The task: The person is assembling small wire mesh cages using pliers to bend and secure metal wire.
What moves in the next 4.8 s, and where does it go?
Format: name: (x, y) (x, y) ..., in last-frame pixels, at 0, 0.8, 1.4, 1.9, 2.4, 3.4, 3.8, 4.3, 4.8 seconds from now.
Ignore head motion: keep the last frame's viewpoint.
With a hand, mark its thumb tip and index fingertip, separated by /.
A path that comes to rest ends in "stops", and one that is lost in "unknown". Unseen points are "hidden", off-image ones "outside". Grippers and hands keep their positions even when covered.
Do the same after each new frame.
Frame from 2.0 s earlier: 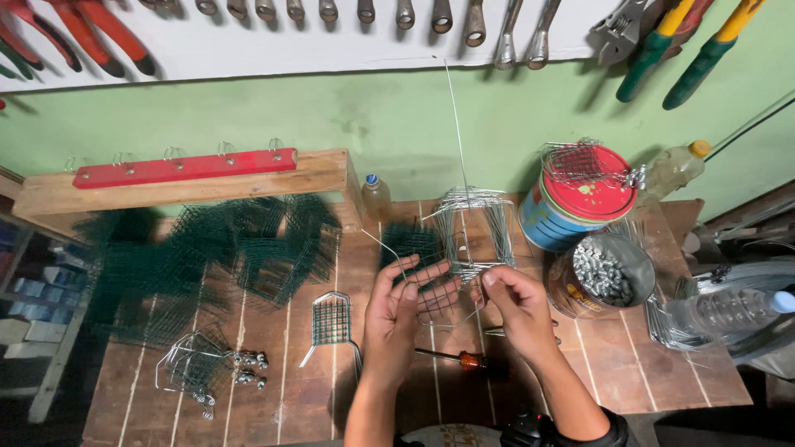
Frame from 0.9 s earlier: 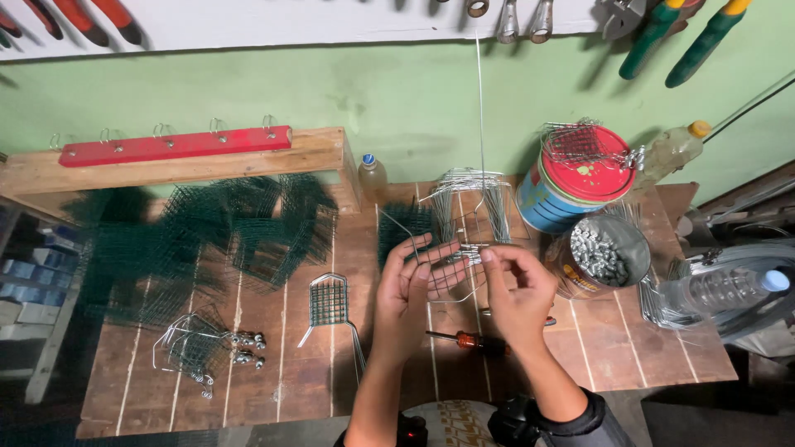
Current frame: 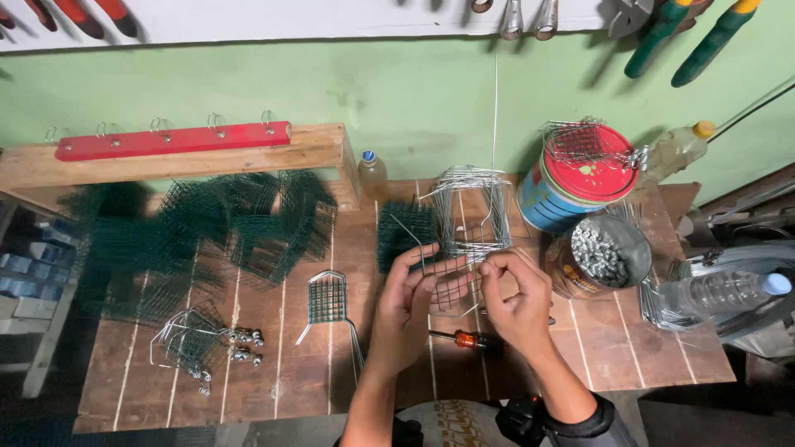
square wire mesh panel on bent silver wire frame: (451, 284) (446, 291) (449, 291) (449, 288) (444, 288) (442, 292) (442, 288) (434, 293) (433, 304)
left hand: (432, 280)/(438, 247) (424, 283)/(432, 250) (426, 283)/(431, 249) (425, 283)/(418, 267) (409, 281)/(413, 273) (414, 281)/(399, 282) (406, 276)/(410, 265) (394, 287)/(400, 273) (398, 289)/(400, 287)
right hand: (487, 266)/(488, 269) (489, 289)/(487, 286) (487, 291)/(486, 289) (487, 277)/(488, 280) (481, 275)/(482, 278) (473, 290)/(477, 291) (476, 283)/(478, 285) (468, 291)/(470, 294) (470, 303)/(471, 302)

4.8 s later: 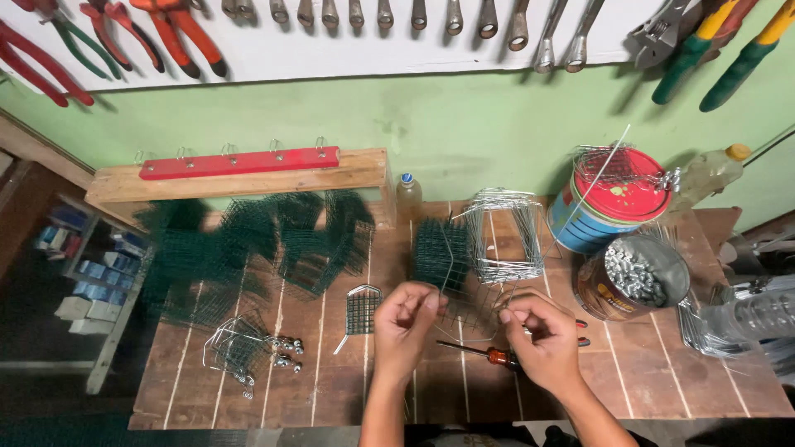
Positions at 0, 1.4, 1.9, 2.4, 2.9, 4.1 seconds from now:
square wire mesh panel on bent silver wire frame: (468, 315) (463, 326) (456, 323) (460, 296) (453, 291) (452, 299)
left hand: (436, 299)/(437, 297) (430, 304)/(440, 309) (435, 298)/(448, 281) (446, 290)/(457, 266) (438, 282)/(447, 262) (434, 286)/(441, 264)
right hand: (505, 316)/(506, 315) (498, 313)/(495, 315) (489, 317)/(486, 314) (491, 277)/(490, 273) (488, 273)/(479, 271) (483, 285)/(480, 288)

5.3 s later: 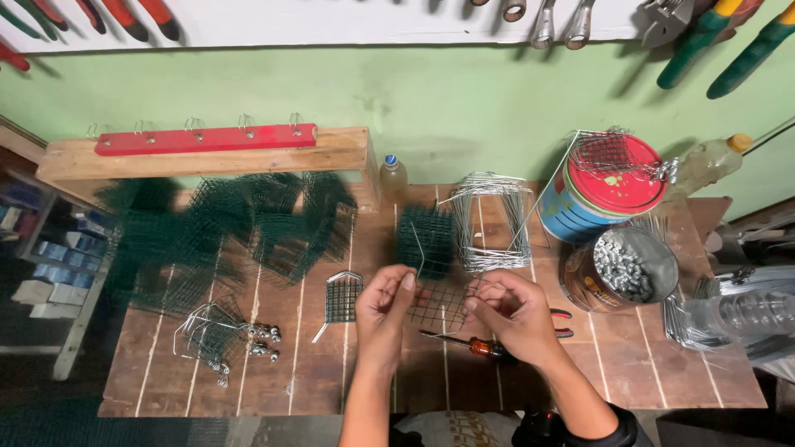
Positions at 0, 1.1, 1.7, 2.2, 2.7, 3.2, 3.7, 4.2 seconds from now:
square wire mesh panel on bent silver wire frame: (441, 305) (438, 308) (437, 313) (437, 310) (440, 309) (453, 312) (462, 310) (463, 312)
left hand: (410, 280)/(415, 274) (413, 285)/(411, 289) (413, 299)/(413, 299) (414, 299)/(416, 301) (415, 295)/(416, 294) (426, 300)/(431, 285) (435, 303)/(439, 284) (435, 305)/(440, 287)
right hand: (472, 303)/(473, 284) (465, 314)/(463, 303) (465, 313)/(463, 299) (466, 312)/(462, 298) (469, 311)/(465, 296) (481, 280)/(478, 279) (492, 275)/(487, 270) (490, 277)/(486, 276)

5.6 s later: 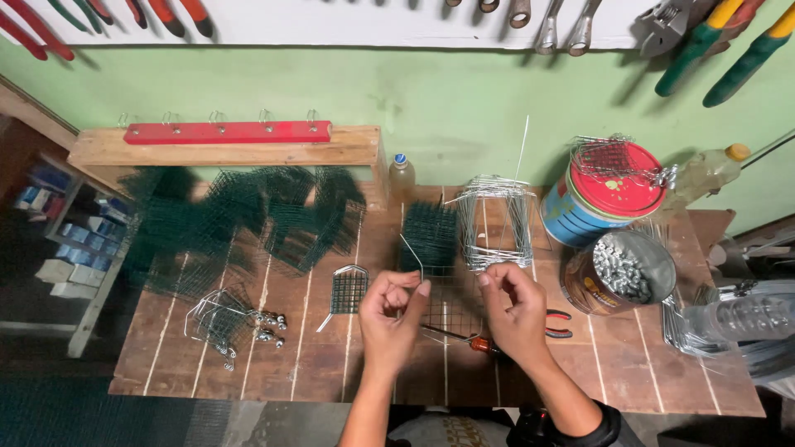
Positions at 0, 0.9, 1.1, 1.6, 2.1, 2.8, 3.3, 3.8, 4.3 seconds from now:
square wire mesh panel on bent silver wire frame: (452, 308) (453, 305) (456, 305) (461, 303) (456, 300) (451, 298) (453, 297) (459, 291) (452, 288)
left hand: (424, 288)/(419, 283) (424, 276)/(429, 278) (426, 266)/(426, 269) (433, 275)/(437, 277) (426, 268)/(422, 268) (421, 265)/(418, 269) (421, 262)/(418, 264) (431, 262)/(427, 260) (427, 259)/(422, 256)
right hand: (484, 276)/(485, 282) (483, 286)/(489, 290) (486, 288)/(494, 294) (495, 282)/(503, 282) (488, 284)/(496, 289) (485, 264)/(483, 268) (486, 273)/(486, 273) (490, 255)/(485, 266) (483, 263)/(486, 250)

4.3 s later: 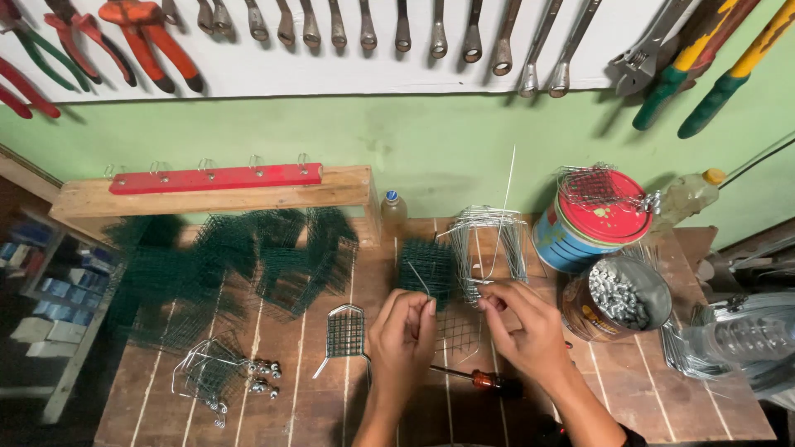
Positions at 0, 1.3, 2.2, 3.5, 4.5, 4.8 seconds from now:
square wire mesh panel on bent silver wire frame: (457, 332) (460, 342) (457, 346) (456, 328) (426, 297) (439, 310)
left hand: (429, 303)/(424, 301) (430, 313)/(427, 311) (431, 325)/(430, 314) (420, 329)/(430, 302) (423, 298)/(404, 270) (437, 307)/(422, 279)
right hand: (485, 304)/(487, 290) (488, 317)/(521, 315) (483, 324)/(485, 318) (491, 311)/(493, 287) (509, 315)/(478, 313) (505, 322)/(504, 305)

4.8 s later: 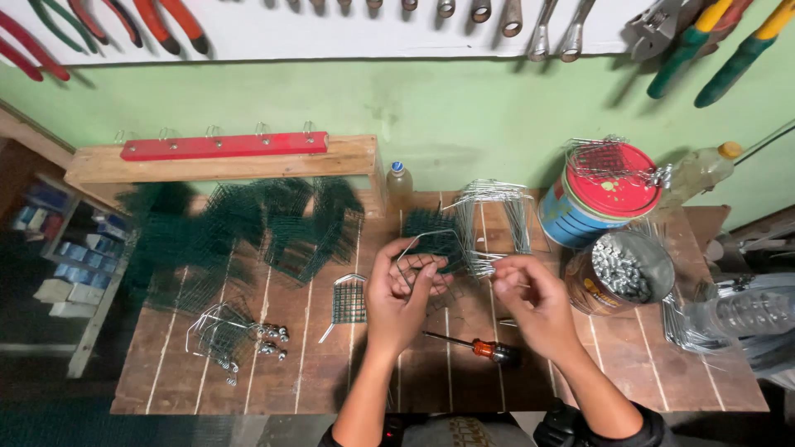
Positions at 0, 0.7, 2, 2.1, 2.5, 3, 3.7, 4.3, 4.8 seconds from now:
square wire mesh panel on bent silver wire frame: (432, 271) (452, 287) (457, 293) (459, 293) (459, 294) (454, 298) (449, 299) (440, 300) (427, 291)
left hand: (430, 268)/(416, 240) (440, 274)/(425, 245) (422, 263)/(425, 276) (422, 263)/(425, 271) (426, 262)/(433, 264) (420, 263)/(429, 272) (446, 282)/(452, 273) (445, 303)/(437, 267) (429, 301)/(413, 266)
right hand: (498, 285)/(499, 268) (475, 284)/(493, 298) (485, 281)/(486, 298) (485, 282)/(487, 299) (485, 283)/(484, 300) (479, 284)/(479, 300) (480, 287)/(486, 307) (460, 292)/(480, 307) (440, 290)/(460, 293)

